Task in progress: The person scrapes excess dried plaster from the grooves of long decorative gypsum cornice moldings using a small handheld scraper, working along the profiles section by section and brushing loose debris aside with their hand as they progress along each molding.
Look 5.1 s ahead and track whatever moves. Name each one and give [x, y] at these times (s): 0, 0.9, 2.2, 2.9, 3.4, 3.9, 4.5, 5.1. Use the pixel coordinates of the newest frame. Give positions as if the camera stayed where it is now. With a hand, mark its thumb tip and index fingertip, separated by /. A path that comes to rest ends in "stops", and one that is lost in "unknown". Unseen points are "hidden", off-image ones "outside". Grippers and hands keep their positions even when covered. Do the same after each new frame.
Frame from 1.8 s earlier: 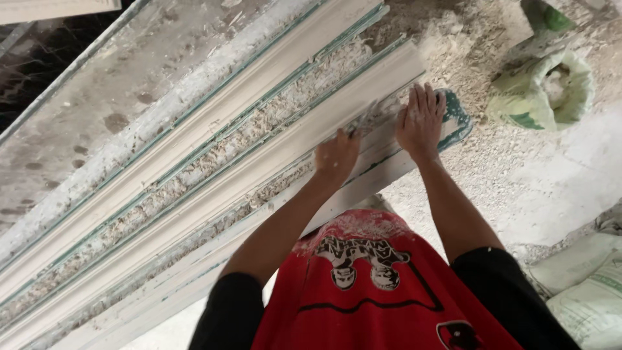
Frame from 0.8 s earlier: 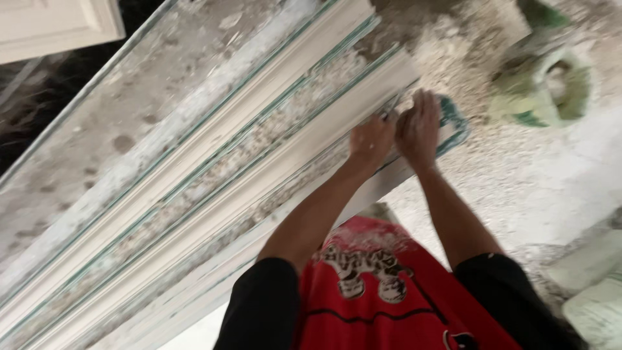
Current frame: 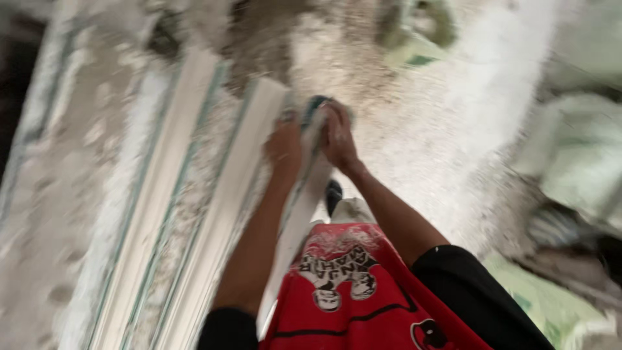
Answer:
small metal scraper: [288, 115] [320, 200] outside outside outside outside outside outside
left hand: [294, 125]/[291, 117] [325, 207]/[317, 190] outside outside outside outside outside outside
right hand: [322, 121]/[322, 104] [353, 191]/[352, 197] outside outside outside outside outside outside

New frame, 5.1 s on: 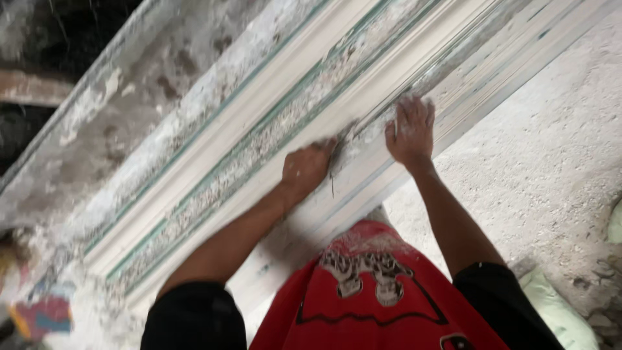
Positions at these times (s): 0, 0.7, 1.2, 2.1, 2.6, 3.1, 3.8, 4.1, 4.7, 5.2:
small metal scraper: [339, 142] [330, 149] [337, 142] [370, 115] [380, 104] [416, 79] [435, 62] [387, 105] [422, 62] [441, 34]
left hand: [322, 154]/[333, 136] [311, 164]/[323, 146] [319, 161]/[331, 140] [350, 133]/[362, 116] [361, 123]/[374, 102] [405, 100]/[405, 86] [419, 83]/[421, 67] [366, 129]/[378, 106] [413, 75]/[410, 60] [428, 51]/[424, 46]
right hand: [390, 120]/[400, 102] [392, 122]/[399, 105] [392, 121]/[399, 104] [392, 123]/[399, 105] [393, 121]/[400, 101] [392, 125]/[404, 97] [383, 137]/[388, 115] [498, 44]/[500, 22] [507, 16]/outside [510, 12]/outside

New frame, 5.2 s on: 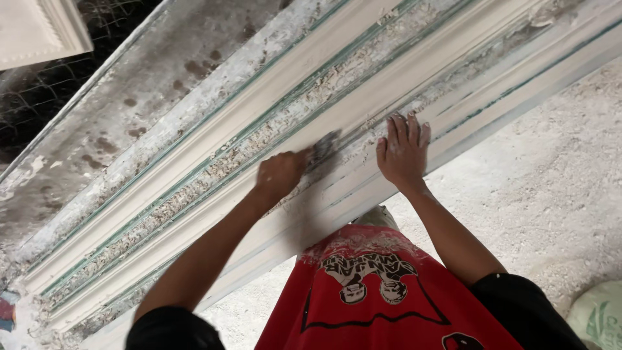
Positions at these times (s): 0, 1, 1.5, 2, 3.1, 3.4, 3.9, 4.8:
small metal scraper: [321, 148] [348, 133] [363, 125] [437, 77] [420, 101] [496, 54] [487, 58] [483, 59]
left hand: [304, 163]/[308, 154] [334, 139]/[335, 134] [347, 134]/[348, 122] [414, 92]/[426, 71] [396, 120]/[408, 98] [471, 70]/[471, 61] [451, 83]/[463, 61] [465, 76]/[475, 52]
right hand: [383, 137]/[391, 121] [382, 141]/[395, 123] [442, 106]/[452, 88] [484, 67]/[500, 43] [491, 61]/[504, 40] [482, 76]/[494, 58] [573, 19]/outside [566, 10]/outside

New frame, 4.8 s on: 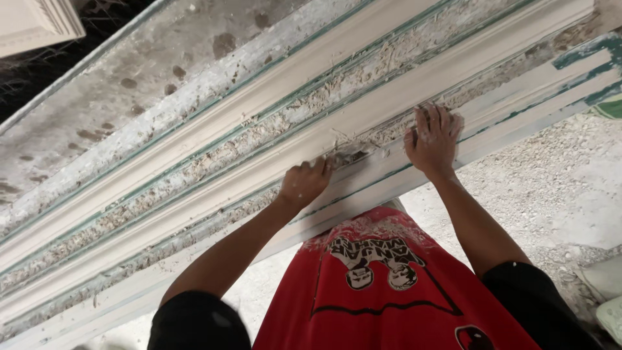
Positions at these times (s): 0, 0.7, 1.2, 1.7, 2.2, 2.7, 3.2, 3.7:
small metal scraper: [341, 158] [298, 172] [299, 167] [344, 152] [353, 147] [356, 145] [331, 175] [356, 161]
left hand: [327, 170]/[335, 153] [285, 183]/[287, 170] [288, 179]/[295, 166] [317, 168]/[329, 150] [337, 166]/[348, 146] [330, 155]/[341, 140] [302, 202]/[321, 179] [332, 187]/[352, 164]

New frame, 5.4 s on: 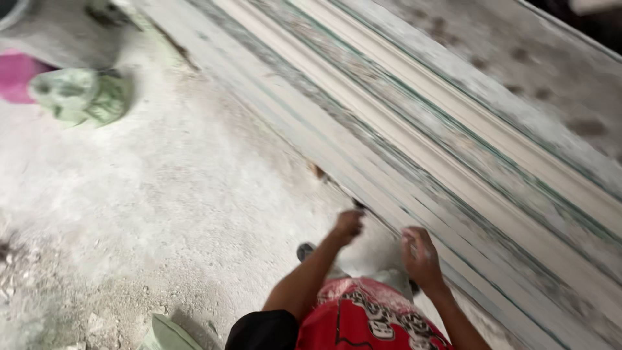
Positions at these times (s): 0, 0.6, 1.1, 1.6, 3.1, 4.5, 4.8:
small metal scraper: [358, 207] [267, 167] [195, 99] [204, 73] [149, 22] [160, 31] [161, 29]
left hand: [367, 211]/[372, 208] [261, 179]/[265, 173] [196, 110]/[198, 108] [205, 71]/[210, 74] [139, 43]/[147, 24] [144, 45]/[162, 36] [146, 43]/[164, 33]
right hand: [404, 237]/[404, 231] [299, 191]/[300, 188] [230, 104]/[232, 107] [216, 68]/[219, 73] [173, 26]/[181, 30] [174, 15]/[177, 19] [183, 16]/[187, 20]

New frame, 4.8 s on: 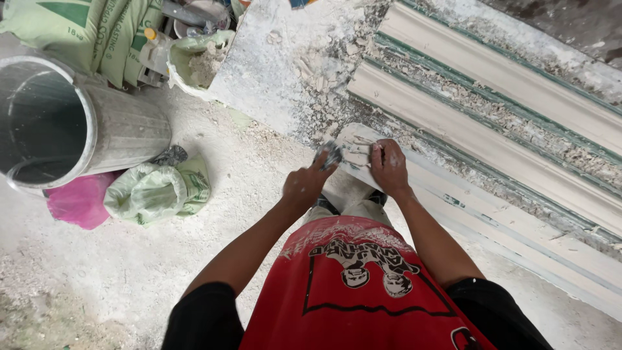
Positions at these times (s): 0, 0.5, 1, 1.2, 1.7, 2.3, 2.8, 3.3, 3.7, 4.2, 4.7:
small metal scraper: [329, 157] [332, 153] [334, 149] [330, 152] [332, 149] [330, 146] [328, 142] [332, 134] [329, 140] [351, 138] [346, 134]
left hand: [316, 180]/[336, 162] [317, 180]/[339, 160] [320, 175]/[338, 156] [316, 179]/[335, 157] [315, 185]/[339, 159] [316, 170]/[336, 153] [316, 158]/[340, 146] [311, 159]/[334, 146] [308, 153]/[334, 146] [321, 140]/[346, 148] [330, 131]/[352, 150]
right hand: [376, 146]/[377, 147] [376, 147]/[376, 142] [376, 144]/[378, 143] [376, 145]/[377, 143] [379, 141]/[378, 140] [376, 145]/[376, 147] [371, 148]/[371, 150] [370, 148]/[368, 147] [374, 153]/[375, 155] [350, 183]/[355, 184] [359, 195]/[358, 196]

